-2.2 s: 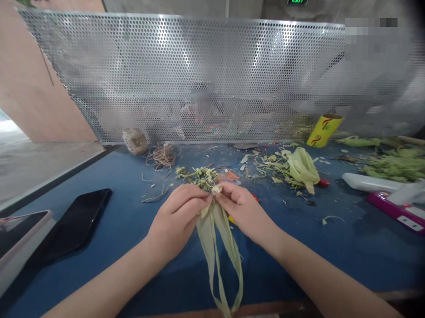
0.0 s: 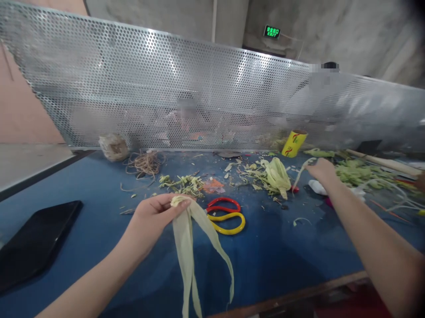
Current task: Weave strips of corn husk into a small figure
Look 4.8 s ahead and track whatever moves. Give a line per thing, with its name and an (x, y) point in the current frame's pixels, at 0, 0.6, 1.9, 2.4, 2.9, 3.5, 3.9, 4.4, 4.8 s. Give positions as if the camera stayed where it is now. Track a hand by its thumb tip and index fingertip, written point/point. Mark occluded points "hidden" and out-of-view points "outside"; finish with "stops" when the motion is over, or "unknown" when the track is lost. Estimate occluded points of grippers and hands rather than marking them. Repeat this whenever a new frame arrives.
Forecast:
pale corn husk strip: (186, 237) (190, 245) (190, 240) (170, 243) (203, 258) (188, 260) (209, 262) (197, 266) (187, 251)
green split corn husk strip: hidden hidden (205, 241) (205, 252) (216, 271) (214, 270) (215, 272) (216, 273) (213, 269)
left hand: (191, 203)/(192, 201) (183, 195)/(182, 193) (183, 204)/(180, 207) (182, 207)/(180, 208) (196, 216)/(194, 216) (191, 217)/(187, 224) (191, 223)/(190, 230) (191, 224)/(189, 234) (201, 214)/(199, 216)
right hand: (296, 159)/(302, 159) (192, 199)/(192, 199) (200, 208)/(202, 204) (199, 212)/(200, 212) (197, 212)/(194, 217) (196, 214)/(201, 224) (195, 217)/(197, 223) (195, 223)/(204, 231) (198, 206)/(203, 218)

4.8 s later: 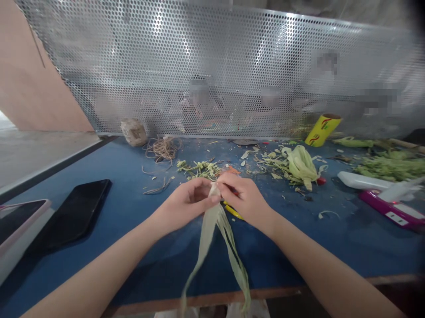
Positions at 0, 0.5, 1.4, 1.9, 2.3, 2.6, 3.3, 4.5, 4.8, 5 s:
red and yellow scissors: (232, 210) (234, 202) (234, 188) (233, 190) (232, 190) (231, 191) (234, 189) (251, 196) stops
pale corn husk strip: (208, 230) (181, 212) (182, 170) (188, 177) (190, 178) (191, 177) (180, 200) (193, 205) (196, 206) (197, 205)
green split corn husk strip: (232, 249) (222, 248) (222, 248) (222, 248) (222, 248) (222, 248) (222, 248) (222, 248) (212, 250) (212, 250)
left hand: (221, 196)/(218, 198) (199, 177)/(195, 182) (189, 167)/(185, 178) (195, 172)/(191, 184) (197, 175)/(192, 186) (197, 175)/(192, 187) (191, 171)/(194, 172) (187, 169)/(186, 175) stops
right hand: (218, 188)/(223, 200) (244, 206)/(238, 199) (228, 196)/(235, 181) (225, 198)/(231, 184) (223, 198)/(233, 188) (222, 197)/(230, 189) (223, 191)/(237, 188) (206, 199)/(202, 202) (204, 198)/(206, 199) (204, 197)/(206, 199)

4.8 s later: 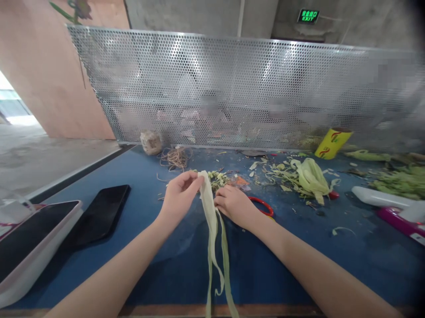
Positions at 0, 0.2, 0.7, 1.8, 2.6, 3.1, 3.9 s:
pale corn husk strip: (210, 212) (211, 212) (225, 216) (237, 250) (235, 244) (235, 242) (232, 231)
left hand: (204, 178)/(203, 184) (205, 178)/(203, 185) (212, 184)/(210, 186) (226, 208)/(225, 217) (224, 207)/(225, 218) (225, 203)/(221, 210) (223, 202)/(228, 207)
right hand: (215, 205)/(216, 207) (216, 205)/(217, 207) (268, 169)/(262, 163) (229, 206)/(233, 216) (229, 204)/(237, 213) (227, 198)/(229, 208) (229, 192)/(233, 206)

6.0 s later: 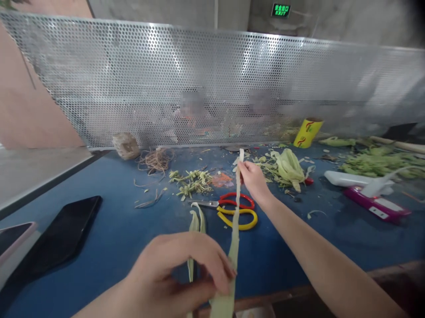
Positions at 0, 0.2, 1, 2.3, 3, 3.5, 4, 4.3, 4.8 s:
pale corn husk strip: (234, 247) (150, 272) (179, 223) (165, 244) (195, 247) (202, 251) (182, 231) (172, 245) (179, 245)
green split corn husk strip: (197, 225) (197, 225) (197, 225) (212, 247) (208, 248) (189, 245) (224, 231) (305, 163) (192, 246)
right hand: (238, 162)/(241, 172) (246, 157)/(249, 168) (188, 215)/(197, 206) (187, 201)/(190, 210) (189, 207)/(196, 220) (195, 202)/(202, 211) (210, 173)/(213, 188) (267, 144)/(271, 153) (185, 206)/(189, 218)

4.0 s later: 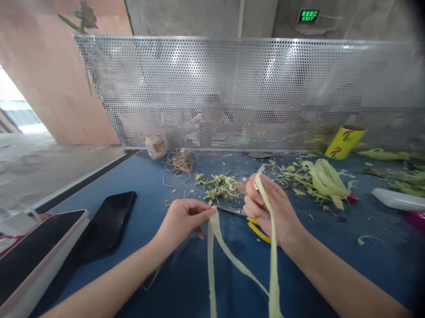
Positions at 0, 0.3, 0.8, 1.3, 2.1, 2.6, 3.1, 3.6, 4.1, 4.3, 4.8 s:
pale corn husk strip: (214, 234) (204, 248) (212, 249) (224, 252) (232, 248) (232, 250) (216, 247) (227, 250) (230, 250) (235, 251) (220, 252)
green split corn husk strip: (274, 243) (378, 175) (230, 253) (233, 260) hidden hidden hidden hidden hidden hidden hidden
thin corn husk strip: (153, 277) (153, 277) (153, 277) (153, 277) (153, 277) (178, 232) (199, 264) (214, 294) hidden hidden hidden
left hand: (216, 212)/(215, 217) (209, 206)/(208, 210) (217, 211)/(221, 214) (221, 209)/(226, 213) (195, 204)/(185, 205) (202, 204)/(200, 202) (220, 210)/(218, 208) (223, 218)/(220, 216) (225, 221)/(220, 219) (226, 224)/(222, 221) (227, 210)/(220, 206)
right hand: (253, 177)/(255, 194) (317, 150)/(326, 160) (220, 209)/(223, 222) (222, 211)/(228, 223) (229, 200)/(224, 204) (225, 203)/(222, 208) (225, 205)/(225, 212) (226, 206)/(222, 211) (225, 206)/(217, 204) (225, 206)/(218, 206) (228, 205)/(227, 209)

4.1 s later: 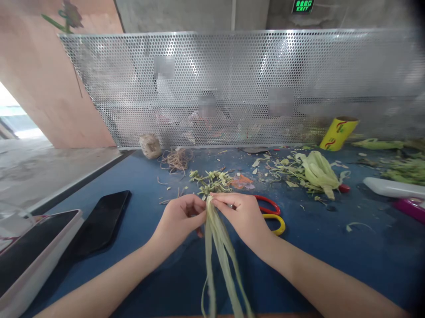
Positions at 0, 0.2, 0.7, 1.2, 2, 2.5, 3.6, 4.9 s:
red and yellow scissors: (268, 213) (268, 213) (268, 213) (268, 213) (246, 212) (239, 200) (229, 211) (312, 178)
pale corn husk strip: (219, 243) (224, 243) (209, 245) (195, 243) (176, 246) (159, 240) (157, 251) (250, 166)
left hand: (213, 215)/(209, 213) (215, 217)/(211, 215) (215, 204)/(209, 201) (211, 201)/(210, 204) (204, 197)/(202, 202) (188, 186)/(186, 190) (195, 193)/(193, 198) (284, 154)/(284, 159)
right hand: (214, 201)/(206, 199) (213, 201)/(207, 201) (215, 199)/(215, 204) (215, 197)/(211, 193) (262, 218)/(252, 208) (235, 207)/(241, 193) (223, 220)/(235, 207) (296, 176)/(303, 187)

